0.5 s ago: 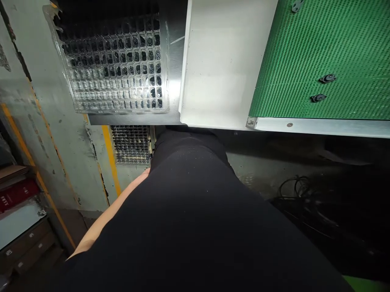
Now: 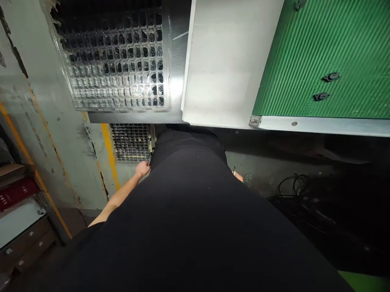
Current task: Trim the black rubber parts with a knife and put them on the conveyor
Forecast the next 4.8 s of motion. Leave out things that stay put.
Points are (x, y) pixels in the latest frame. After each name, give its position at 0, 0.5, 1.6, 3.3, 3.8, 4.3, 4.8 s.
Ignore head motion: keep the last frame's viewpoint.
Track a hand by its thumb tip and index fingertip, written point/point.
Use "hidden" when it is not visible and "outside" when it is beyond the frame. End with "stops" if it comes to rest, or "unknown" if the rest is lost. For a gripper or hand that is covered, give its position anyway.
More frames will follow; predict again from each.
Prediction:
slim metal knife: hidden (235, 162) (233, 156) hidden hidden (220, 153) (218, 156)

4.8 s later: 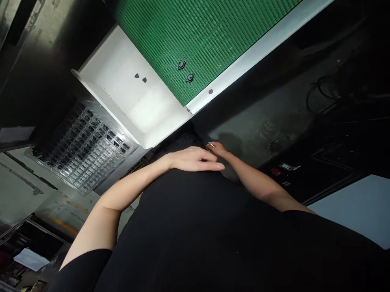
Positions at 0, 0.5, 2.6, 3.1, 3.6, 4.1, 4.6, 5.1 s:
slim metal knife: (211, 144) (210, 139) hidden (212, 119) (220, 111) (251, 115) (247, 115) (251, 118)
small black rubber part: (144, 79) (144, 79) (144, 79) (144, 79) (144, 79) (144, 79) (138, 83) (137, 92)

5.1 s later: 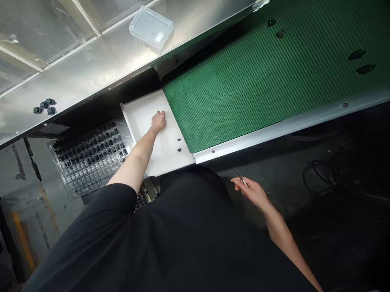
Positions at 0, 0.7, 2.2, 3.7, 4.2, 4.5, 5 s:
slim metal knife: (243, 180) (216, 170) (213, 174) (220, 180) (214, 175) (189, 160) (150, 173)
small black rubber part: (159, 127) (154, 141) hidden hidden hidden hidden hidden
small black rubber part: (179, 140) (179, 140) (177, 135) (181, 137) (174, 135) (162, 154) (142, 174)
left hand: (168, 118)/(165, 115) (152, 139)/(156, 136) (179, 136)/(177, 132) (182, 143)/(184, 139) (176, 136)/(176, 137) (165, 155)/(163, 157) (148, 173)/(150, 169)
right hand: (234, 178)/(231, 181) (208, 173)/(206, 172) (206, 174)/(203, 171) (212, 179)/(209, 177) (206, 176)/(203, 174) (179, 162)/(179, 161) (138, 179)/(147, 172)

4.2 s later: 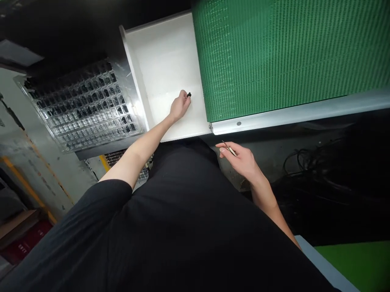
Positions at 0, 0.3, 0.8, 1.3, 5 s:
slim metal knife: (230, 149) (209, 128) (160, 137) (167, 138) hidden
small black rubber part: (189, 95) (178, 116) (154, 135) (171, 134) hidden
left hand: (190, 97)/(190, 99) (179, 118)/(175, 120) (156, 137)/(157, 133) (170, 133)/(170, 122) unknown
right hand: (221, 149)/(217, 147) (197, 129)/(194, 128) (146, 142)/(154, 135) (156, 140)/(166, 135) unknown

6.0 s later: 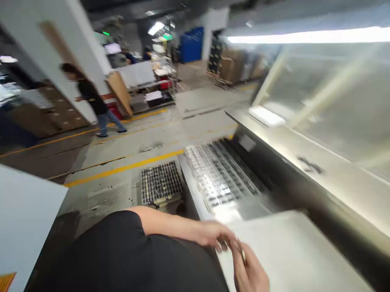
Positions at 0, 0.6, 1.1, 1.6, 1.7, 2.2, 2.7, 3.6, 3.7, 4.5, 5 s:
slim metal knife: (243, 253) (251, 259) (252, 261) (262, 273) (262, 272) (275, 280) (262, 259) (258, 259) (257, 259) (255, 259) (254, 259)
small black rubber part: hidden (236, 239) (240, 241) (247, 251) (248, 251) (248, 239) (250, 238) (253, 241) (253, 241) (250, 242) (248, 241)
left hand: (243, 241)/(235, 245) (233, 238)/(242, 243) (237, 244)/(241, 241) (246, 255)/(250, 253) (246, 254)/(251, 252) (248, 240)/(251, 242) (250, 239)/(252, 239) (252, 243)/(252, 241) (251, 242)/(252, 241) (248, 241)/(248, 242) (247, 240)/(246, 241)
right hand: (229, 239)/(226, 241) (241, 236)/(234, 249) (247, 243)/(235, 244) (252, 254)/(243, 259) (252, 252)/(244, 260) (267, 259)/(252, 255) (261, 258)/(260, 244) (253, 253)/(259, 240) (253, 253)/(259, 240) (250, 254)/(255, 240) (250, 254)/(253, 239)

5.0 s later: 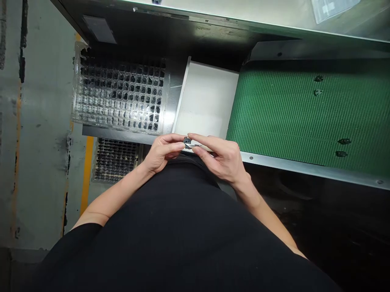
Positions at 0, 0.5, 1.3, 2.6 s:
slim metal knife: (198, 147) (199, 147) (198, 144) (186, 152)
right hand: (194, 148)/(188, 135) (194, 148)/(188, 136) (189, 146)/(189, 130) (182, 151)/(180, 148)

